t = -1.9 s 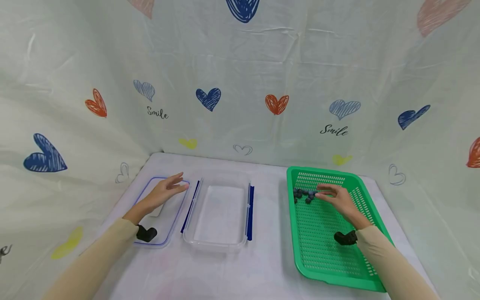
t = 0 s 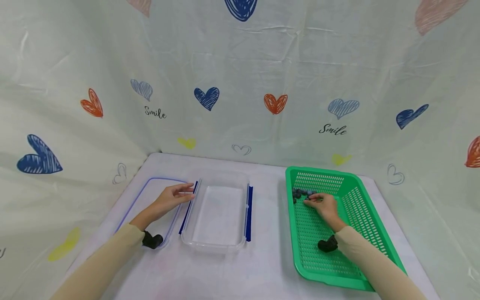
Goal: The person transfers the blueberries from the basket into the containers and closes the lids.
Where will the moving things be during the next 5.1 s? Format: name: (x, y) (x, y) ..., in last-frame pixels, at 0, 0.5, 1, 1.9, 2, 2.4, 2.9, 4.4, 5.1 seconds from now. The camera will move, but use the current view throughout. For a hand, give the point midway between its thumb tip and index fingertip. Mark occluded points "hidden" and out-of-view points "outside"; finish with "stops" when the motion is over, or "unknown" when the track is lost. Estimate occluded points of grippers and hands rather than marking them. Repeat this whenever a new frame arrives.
blueberry: (306, 201) (305, 200) (307, 197) (311, 184) (310, 182) (303, 175) (291, 170) (234, 171) (220, 176)
right hand: (306, 202) (306, 202) (308, 199) (310, 184) (310, 182) (303, 175) (290, 170) (233, 172) (219, 178)

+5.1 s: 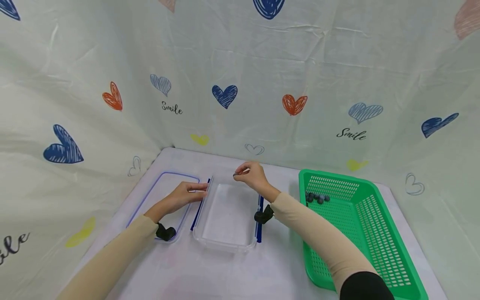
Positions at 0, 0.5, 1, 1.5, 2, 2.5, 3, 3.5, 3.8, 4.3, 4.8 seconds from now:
blueberry: (235, 175) (228, 177) (223, 181) (221, 183) (219, 187) stops
right hand: (232, 177) (225, 180) (221, 182) (218, 184) (218, 184) (222, 179) (231, 172) (241, 166) (251, 162) (269, 159) (289, 157)

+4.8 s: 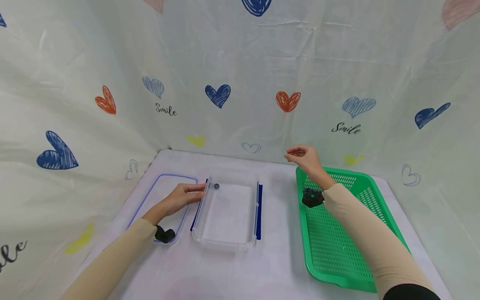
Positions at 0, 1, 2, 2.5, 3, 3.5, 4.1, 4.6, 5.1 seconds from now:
right hand: (285, 154) (313, 167) (313, 186) (309, 194) (307, 200) (305, 203) (304, 202) (306, 201) (311, 196)

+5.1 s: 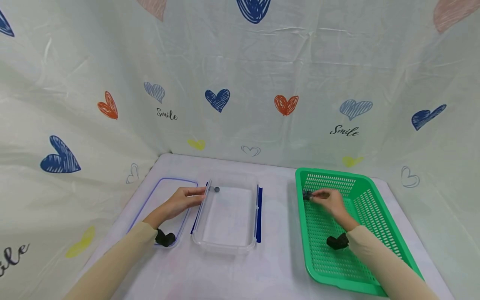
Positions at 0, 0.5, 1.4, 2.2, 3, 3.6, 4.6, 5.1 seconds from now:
blueberry: (311, 197) (312, 190) (309, 176) (294, 170) (273, 168) (259, 165) (234, 173) (226, 177)
right hand: (311, 198) (313, 190) (310, 177) (294, 171) (272, 168) (258, 166) (232, 174) (225, 178)

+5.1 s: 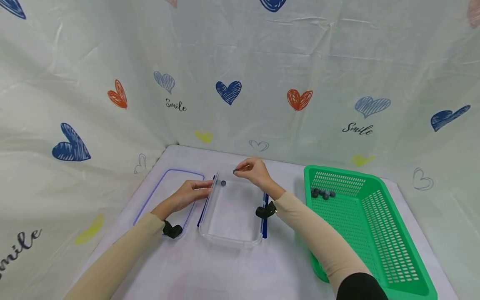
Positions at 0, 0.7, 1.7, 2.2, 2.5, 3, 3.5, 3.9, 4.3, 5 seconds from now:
blueberry: (235, 172) (230, 178) (226, 187) (220, 198) stops
right hand: (233, 172) (228, 179) (224, 186) (225, 183) (226, 180) (238, 172) (259, 165) (281, 162) (303, 162) (326, 177)

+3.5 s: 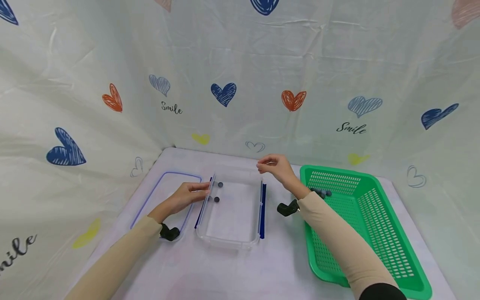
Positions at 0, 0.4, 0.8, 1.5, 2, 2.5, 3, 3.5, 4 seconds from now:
right hand: (255, 165) (277, 163) (298, 162) (321, 176) (325, 186) (324, 192) (322, 197) (323, 198) (324, 193)

